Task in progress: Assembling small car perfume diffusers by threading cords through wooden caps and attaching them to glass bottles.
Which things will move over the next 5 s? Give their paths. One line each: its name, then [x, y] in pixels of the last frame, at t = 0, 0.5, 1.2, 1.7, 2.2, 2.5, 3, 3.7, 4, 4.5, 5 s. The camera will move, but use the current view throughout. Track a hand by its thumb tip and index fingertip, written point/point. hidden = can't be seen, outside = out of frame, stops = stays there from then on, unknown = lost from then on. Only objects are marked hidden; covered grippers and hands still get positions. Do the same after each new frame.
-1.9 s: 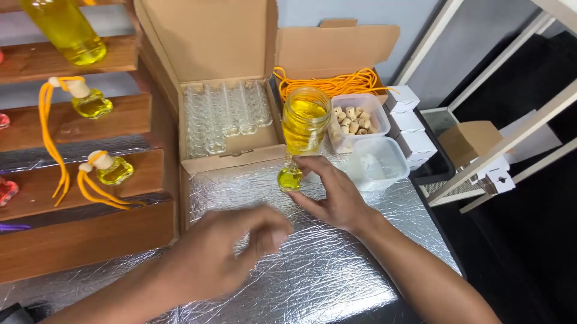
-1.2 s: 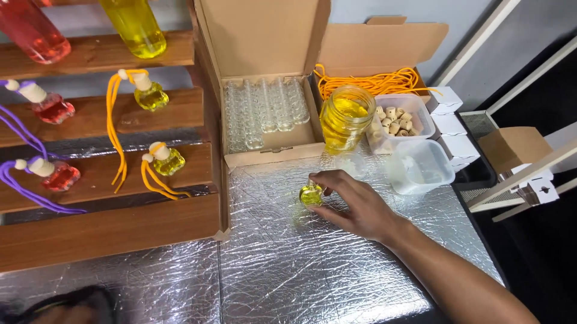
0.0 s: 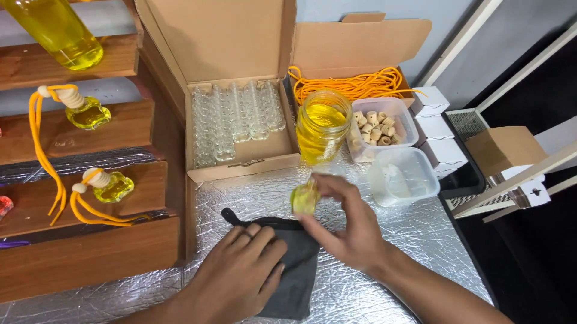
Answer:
small glass bottle of yellow perfume: [304, 199] [302, 246] [271, 241] [273, 238] [272, 235] [270, 231] [268, 235] [266, 233] [268, 231] [263, 227] [260, 231]
dark grey cleaning cloth: [279, 265] [258, 232] [245, 247] [247, 249] [238, 241] [238, 239] [240, 239] [242, 240] [239, 241] [238, 245] [228, 245]
left hand: [282, 266]/[275, 260] [253, 233]/[258, 224] [246, 220]/[248, 224] [260, 238]/[255, 239] [250, 232]/[255, 239] [248, 230]/[255, 232] [249, 233]/[261, 237] [249, 231]/[256, 233] [253, 236]/[257, 234] [246, 229]/[256, 224] [257, 244]/[260, 226]
right hand: [305, 219]/[318, 176] [311, 270]/[297, 239] [276, 262]/[258, 230] [278, 258]/[268, 231] [277, 258]/[276, 223] [268, 244]/[274, 223] [266, 254]/[275, 229] [266, 249]/[279, 231] [274, 237]/[278, 232] [273, 233]/[267, 227] [265, 240]/[274, 242]

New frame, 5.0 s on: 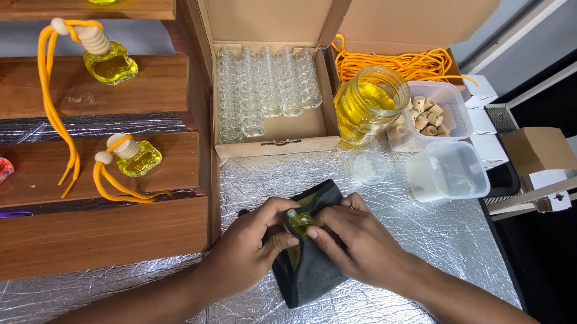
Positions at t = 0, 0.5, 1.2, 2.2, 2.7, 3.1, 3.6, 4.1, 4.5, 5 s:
small glass bottle of yellow perfume: [301, 222] [299, 236] [307, 231] [308, 232] [309, 231] [311, 229] [306, 225] [303, 227] stops
dark grey cleaning cloth: [308, 252] [311, 258] [319, 258] [316, 259] [316, 258] [319, 255] [315, 254] stops
left hand: [299, 237]/[299, 216] [302, 247]/[301, 230] [304, 240]/[307, 232] [306, 242]/[304, 236] [312, 247]/[305, 229] [300, 235]/[314, 229] [308, 247]/[307, 214] [312, 251]/[307, 223] [302, 231]/[302, 226] [304, 236]/[301, 229]
right hand: [309, 234]/[316, 236] [305, 253]/[324, 257] [324, 228]/[322, 224] [318, 239]/[313, 227] [319, 231]/[312, 228] [329, 233]/[320, 224] [325, 241]/[313, 224] [328, 245]/[312, 228] [329, 241]/[311, 226] [320, 241]/[309, 219]

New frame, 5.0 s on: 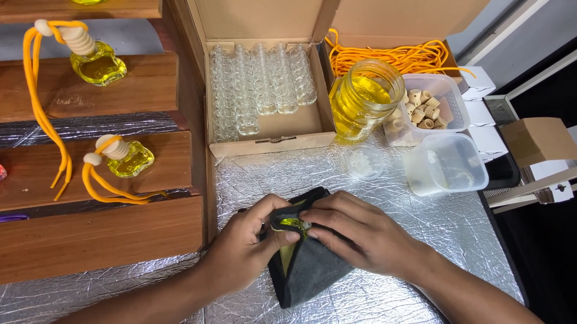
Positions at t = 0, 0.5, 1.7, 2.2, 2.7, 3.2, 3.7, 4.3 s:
small glass bottle of yellow perfume: [294, 225] [301, 227] [307, 236] [307, 245] [307, 244] [302, 257] [303, 244] [306, 245]
dark grey cleaning cloth: [308, 253] [309, 252] [308, 259] [303, 263] [300, 264] [305, 253] [313, 252] [309, 255]
left hand: [300, 233]/[296, 226] [297, 234]/[302, 216] [294, 230]/[299, 227] [295, 239]/[283, 238] [292, 230]/[293, 233] [299, 245]/[300, 242] [295, 247]/[315, 237] [296, 238]/[308, 229]
right hand: [315, 238]/[304, 216] [320, 238]/[309, 221] [309, 256]/[295, 216] [309, 259]/[293, 230] [306, 264]/[305, 227] [299, 273]/[287, 234] [303, 261]/[306, 200] [298, 270]/[299, 220]

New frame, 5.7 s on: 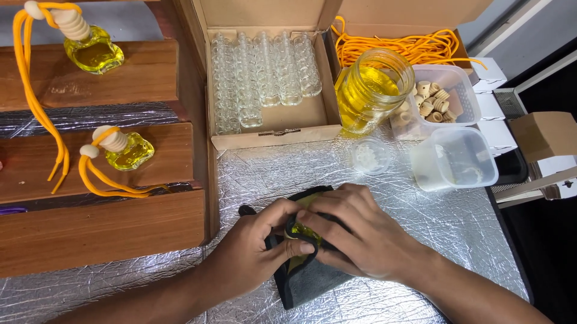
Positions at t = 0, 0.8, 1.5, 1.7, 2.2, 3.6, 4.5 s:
small glass bottle of yellow perfume: [303, 231] [301, 235] [300, 238] [304, 237] [313, 220] [337, 187] [312, 178]
dark grey cleaning cloth: [309, 259] [299, 250] [305, 256] [305, 262] [312, 263] [317, 243] [303, 309]
left hand: [312, 247]/[313, 222] [317, 258]/[312, 212] [303, 257]/[311, 224] [295, 248]/[306, 218] [301, 235]/[307, 189] [322, 289]/[313, 287] outside/[352, 299]
right hand: [308, 254]/[302, 217] [296, 256]/[301, 219] [299, 251]/[302, 221] [300, 250]/[307, 219] [306, 236]/[317, 201] [328, 209]/[352, 169] [313, 201]/[316, 171]

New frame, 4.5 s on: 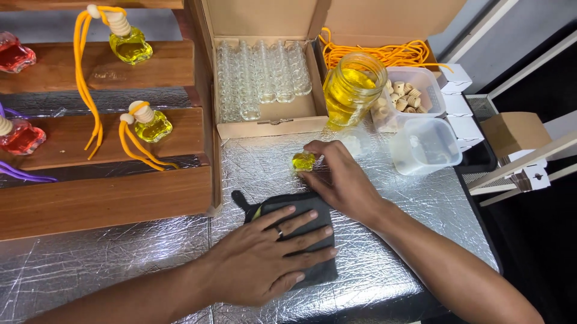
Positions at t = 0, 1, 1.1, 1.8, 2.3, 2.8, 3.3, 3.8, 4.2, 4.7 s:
small glass bottle of yellow perfume: [304, 161] [291, 152] stops
dark grey cleaning cloth: [293, 238] [78, 272] [77, 270] hidden hidden hidden [67, 261] stops
wooden bottle cap: hidden hidden hidden hidden hidden [408, 66] [349, 163] [367, 191] [372, 190] [365, 176]
left hand: [304, 278]/[336, 252] [81, 303]/[114, 260] [77, 292]/[110, 255] [357, 206]/[359, 204] [355, 226]/[387, 214] [358, 209]/[378, 202] [350, 177]/[353, 150] [369, 198]/[376, 185] [375, 196]/[379, 187] [369, 184]/[371, 173]
right hand: [304, 176]/[306, 150] [301, 177]/[304, 137] [305, 175]/[308, 136] [401, 118]/[410, 146] [396, 72]/[406, 76] [406, 64]/[403, 77] [357, 163]/[348, 167] [415, 31]/[415, 49] [364, 48]/[364, 50] [413, 38]/[423, 42]

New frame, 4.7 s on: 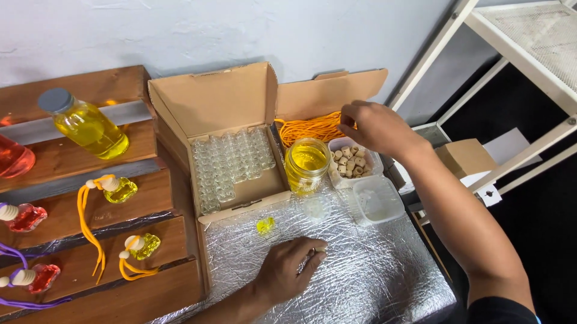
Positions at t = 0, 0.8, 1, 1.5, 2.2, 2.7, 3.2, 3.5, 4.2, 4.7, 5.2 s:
wooden bottle cap: [320, 249] [303, 239] [293, 252] [272, 268] [268, 259] [270, 261] [272, 260] [274, 259] [280, 262] stops
orange cord: hidden [335, 275] [329, 317] [328, 305] [331, 301] [326, 300] [326, 298] [324, 296] [329, 299] stops
left hand: [323, 256]/[325, 245] [304, 247]/[309, 233] [288, 256]/[300, 246] [269, 271]/[279, 262] [266, 260]/[276, 246] [269, 261]/[278, 252] [273, 263]/[278, 253] [275, 268]/[279, 252] [279, 272]/[278, 257] stops
right hand: [342, 126]/[350, 128] outside [301, 306]/[293, 304] [291, 268]/[294, 270] [296, 257]/[295, 258] [291, 262]/[292, 259] [291, 262]/[292, 258] [288, 259]/[282, 251] [287, 261]/[281, 258] stops

